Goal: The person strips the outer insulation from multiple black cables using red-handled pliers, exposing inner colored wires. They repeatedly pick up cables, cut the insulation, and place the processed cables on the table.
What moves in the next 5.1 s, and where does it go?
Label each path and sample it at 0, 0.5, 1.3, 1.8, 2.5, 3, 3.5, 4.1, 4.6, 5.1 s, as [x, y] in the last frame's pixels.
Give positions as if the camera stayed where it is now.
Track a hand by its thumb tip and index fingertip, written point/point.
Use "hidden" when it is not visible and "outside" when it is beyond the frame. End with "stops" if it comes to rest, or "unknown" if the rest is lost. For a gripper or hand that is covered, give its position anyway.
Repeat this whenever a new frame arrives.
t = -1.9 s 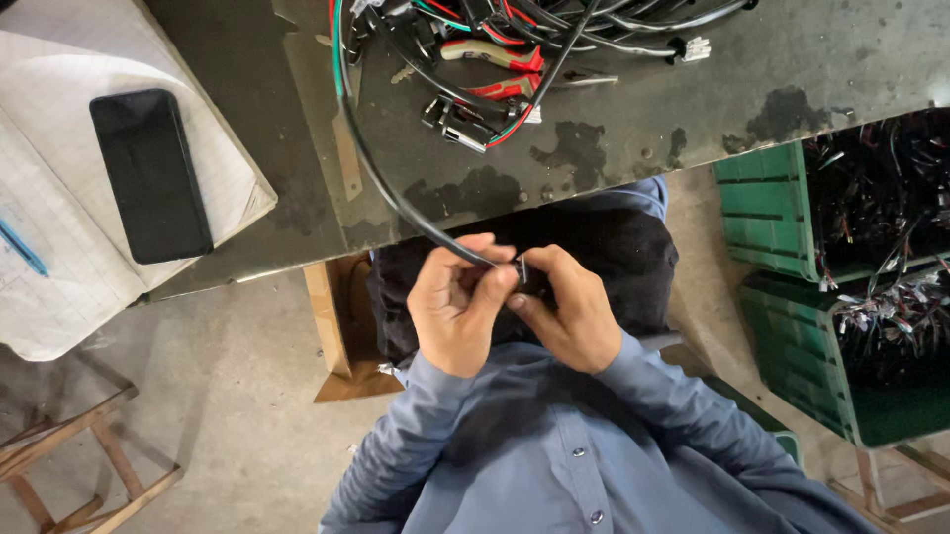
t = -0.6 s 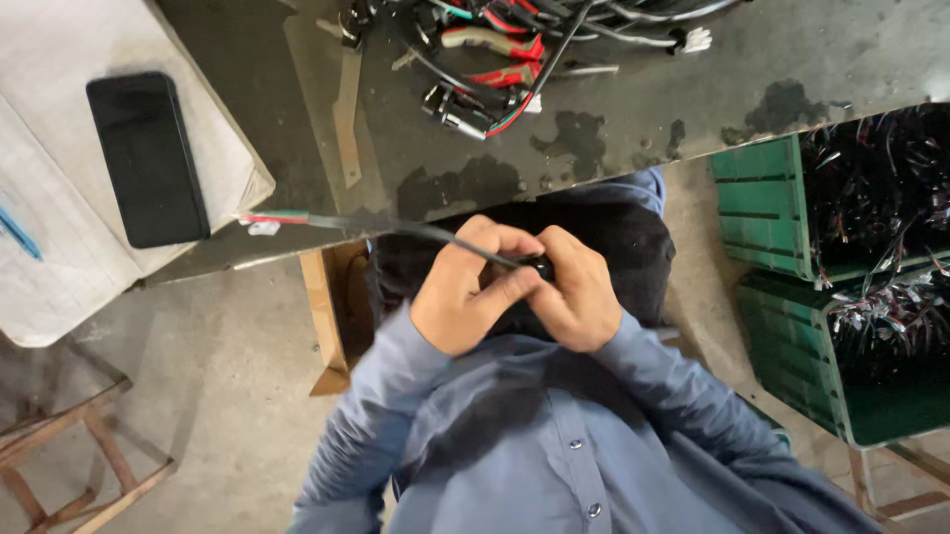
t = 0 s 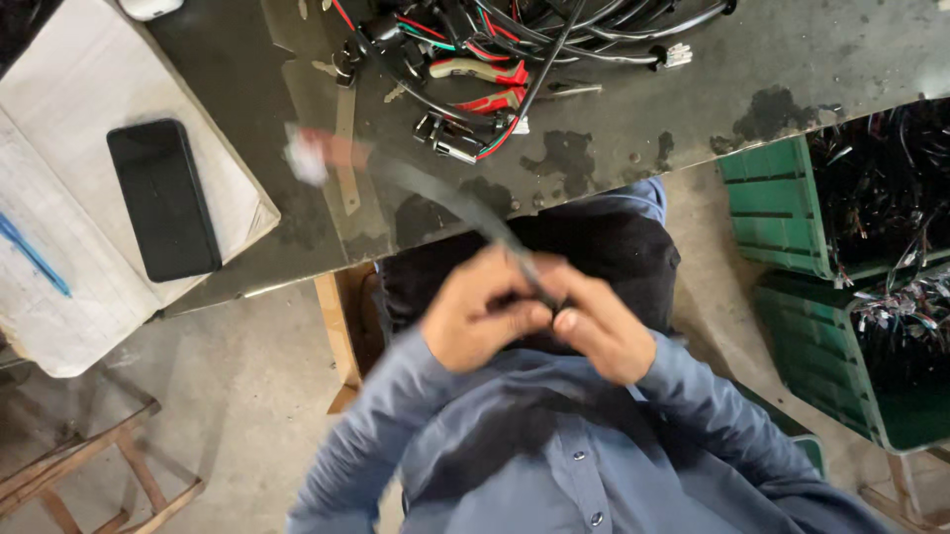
red-handled pliers: [500, 86] [500, 86] [501, 87] [479, 268] [506, 291] [512, 304] [519, 297] [476, 181] [509, 91] [509, 91]
black cable with colored wires: [445, 197] [613, 114] [614, 108] [493, 116] [455, 171] [450, 199] [412, 263] hidden hidden hidden
black cable with colored wires: hidden hidden hidden hidden hidden hidden hidden hidden [357, 34] [569, 281]
tangled bunch of black cables: [512, 33] outside [488, 9] stops
left hand: [549, 315]/[555, 285] [381, 36]/outside [501, 136]/[488, 87] [482, 295]/[472, 266] [506, 297]/[490, 283] [532, 322]/[519, 290] [527, 292]/[518, 273] [497, 203]/[466, 174] [312, 151]/[341, 120] [538, 326]/[531, 310]
right hand: [573, 324]/[543, 293] [578, 276]/[586, 242] [583, 261]/[592, 225] [559, 255]/[556, 226] [536, 278]/[532, 247] [541, 282]/[547, 237] [567, 354]/[550, 323] [838, 150]/[906, 134] [532, 296]/[532, 277] [630, 192]/[598, 224]

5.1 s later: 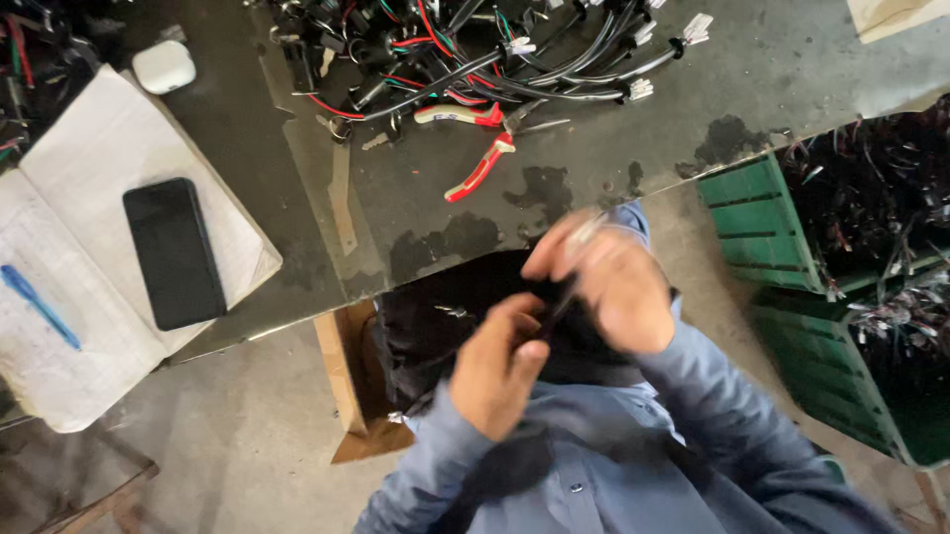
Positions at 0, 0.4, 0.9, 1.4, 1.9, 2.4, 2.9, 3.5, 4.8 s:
red-handled pliers: [494, 136] [494, 136] [494, 136] [494, 136] [455, 346] [478, 319] [457, 313] stops
black cable with colored wires: [561, 301] [375, 256] [400, 221] [598, 173] [609, 191] [605, 216] [556, 376] [505, 324] [495, 323]
left hand: [535, 346]/[528, 332] [402, 303]/[434, 306] [491, 307]/[485, 280] [544, 188]/[499, 112] [492, 368]/[486, 360] [476, 342]/[468, 313] [434, 331]/[436, 311] [439, 303]/[435, 295] [444, 319]/[431, 311]
right hand: [609, 215]/[583, 246] [496, 350]/[490, 327] [511, 321]/[503, 297] [560, 276]/[576, 248] [546, 299]/[547, 272] [551, 302]/[530, 270] [538, 306]/[524, 274] [534, 296]/[532, 261] [531, 314]/[528, 280]

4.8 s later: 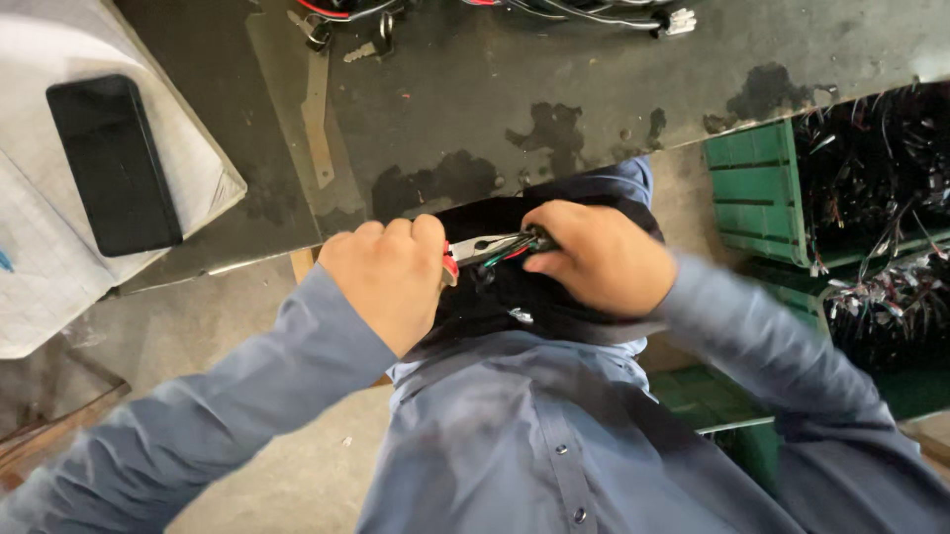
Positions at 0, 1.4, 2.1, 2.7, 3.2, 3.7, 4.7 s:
red-handled pliers: [453, 258] [345, 63] stops
black cable with colored wires: [487, 270] [518, 256] [427, 203] [457, 190] [383, 171] [425, 150] [384, 213]
left hand: [430, 263]/[416, 253] [517, 276]/[508, 265] [402, 207]/[450, 193] [458, 241]/[485, 247] [493, 237]/[475, 176] [510, 254]/[487, 231] [527, 245]/[533, 220]
right hand: [526, 263]/[526, 225] [543, 272]/[545, 236] [539, 238]/[517, 257] [574, 218]/[521, 203] [533, 267]/[530, 239] [517, 273]/[523, 230] [525, 251]/[533, 230]

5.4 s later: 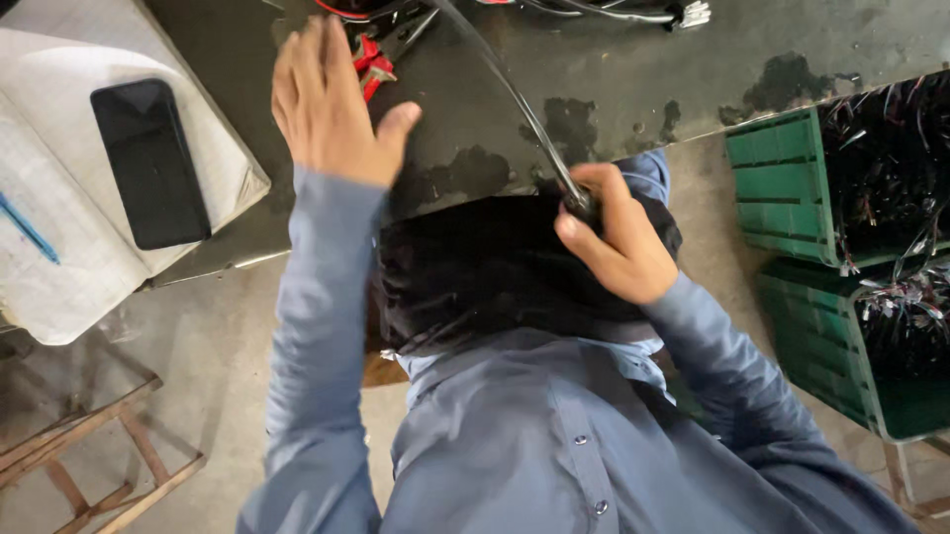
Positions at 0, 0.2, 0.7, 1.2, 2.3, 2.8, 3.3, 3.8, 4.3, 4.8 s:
red-handled pliers: [371, 67] [382, 140] [531, 239] [522, 242] [513, 263] [522, 268] [522, 264] [516, 268] [460, 36] [460, 36]
black cable with colored wires: [512, 92] [524, 102] [464, 159] [449, 171] [438, 158] [441, 162] [436, 214] [440, 196] hidden hidden
left hand: [414, 112]/[343, 36] [404, 142]/[379, 131] [556, 247]/[547, 218] [535, 267]/[530, 232] [526, 280]/[511, 257] [536, 284]/[515, 269] [539, 268]/[530, 233] [529, 271]/[510, 249] outside [546, 267]/[552, 256]
right hand: [559, 223]/[563, 186] [562, 220]/[563, 191] [561, 258]/[552, 202] [549, 256]/[540, 197] [546, 246]/[539, 212] [552, 240]/[548, 208] [556, 289]/[562, 263] [536, 263]/[543, 233] [600, 203]/[638, 155] [635, 154]/[585, 183]

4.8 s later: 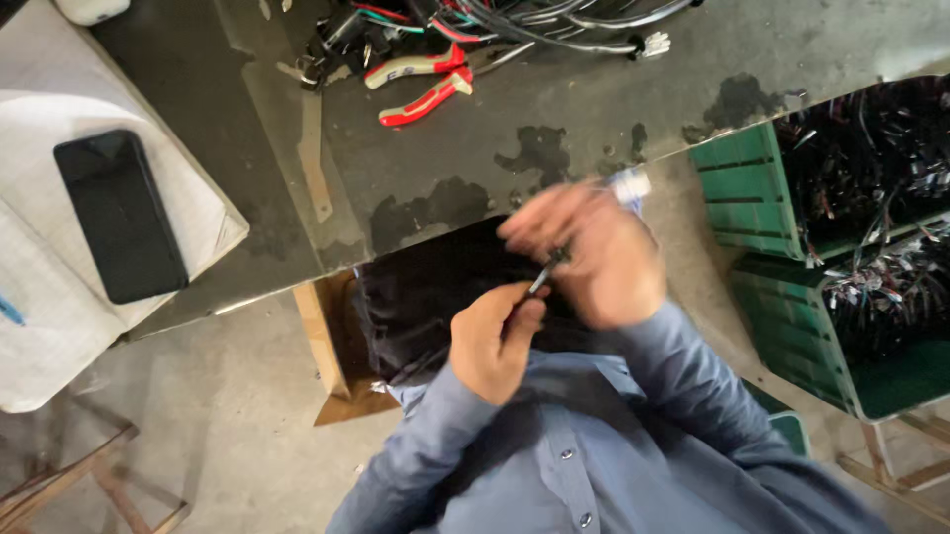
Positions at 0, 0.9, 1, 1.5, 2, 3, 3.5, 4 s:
red-handled pliers: [442, 77] [442, 77] [442, 77] [442, 77] [442, 77] [509, 273] [501, 273] [502, 287]
black cable with colored wires: [542, 277] [426, 192] [417, 192] [408, 197] [406, 247] [424, 216] [426, 185] [416, 285]
left hand: [536, 297]/[540, 285] [504, 285]/[490, 246] [495, 285]/[473, 253] [537, 293]/[537, 252] [515, 277]/[520, 270] [525, 285]/[515, 260] [510, 291]/[489, 280] [517, 274]/[504, 249]
right hand: [615, 188]/[569, 216] [518, 298]/[511, 271] [511, 298]/[509, 266] [518, 288]/[518, 256] [526, 292]/[525, 293] [537, 280]/[517, 234] [536, 255]/[531, 224] [558, 330]/[555, 303]

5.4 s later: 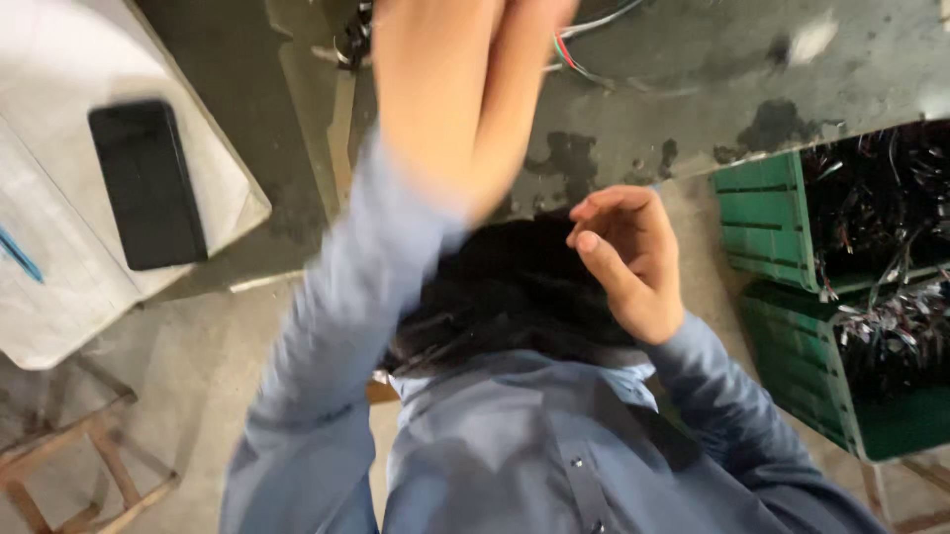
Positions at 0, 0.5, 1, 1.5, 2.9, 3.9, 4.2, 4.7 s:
red-handled pliers: hidden [455, 92] [455, 92] [455, 92] [473, 147] [511, 281] [512, 267] [515, 292]
black cable with colored wires: hidden [567, 269] [378, 219] [423, 177] [533, 116] [457, 175] [453, 170] [454, 217]
right hand: [590, 240]/[601, 197] [622, 194]/[587, 222] [516, 323]/[513, 296] [520, 297]/[520, 259] [568, 256]/[572, 225] [551, 266]/[547, 235] [538, 267]/[549, 228] [537, 289]/[544, 260]

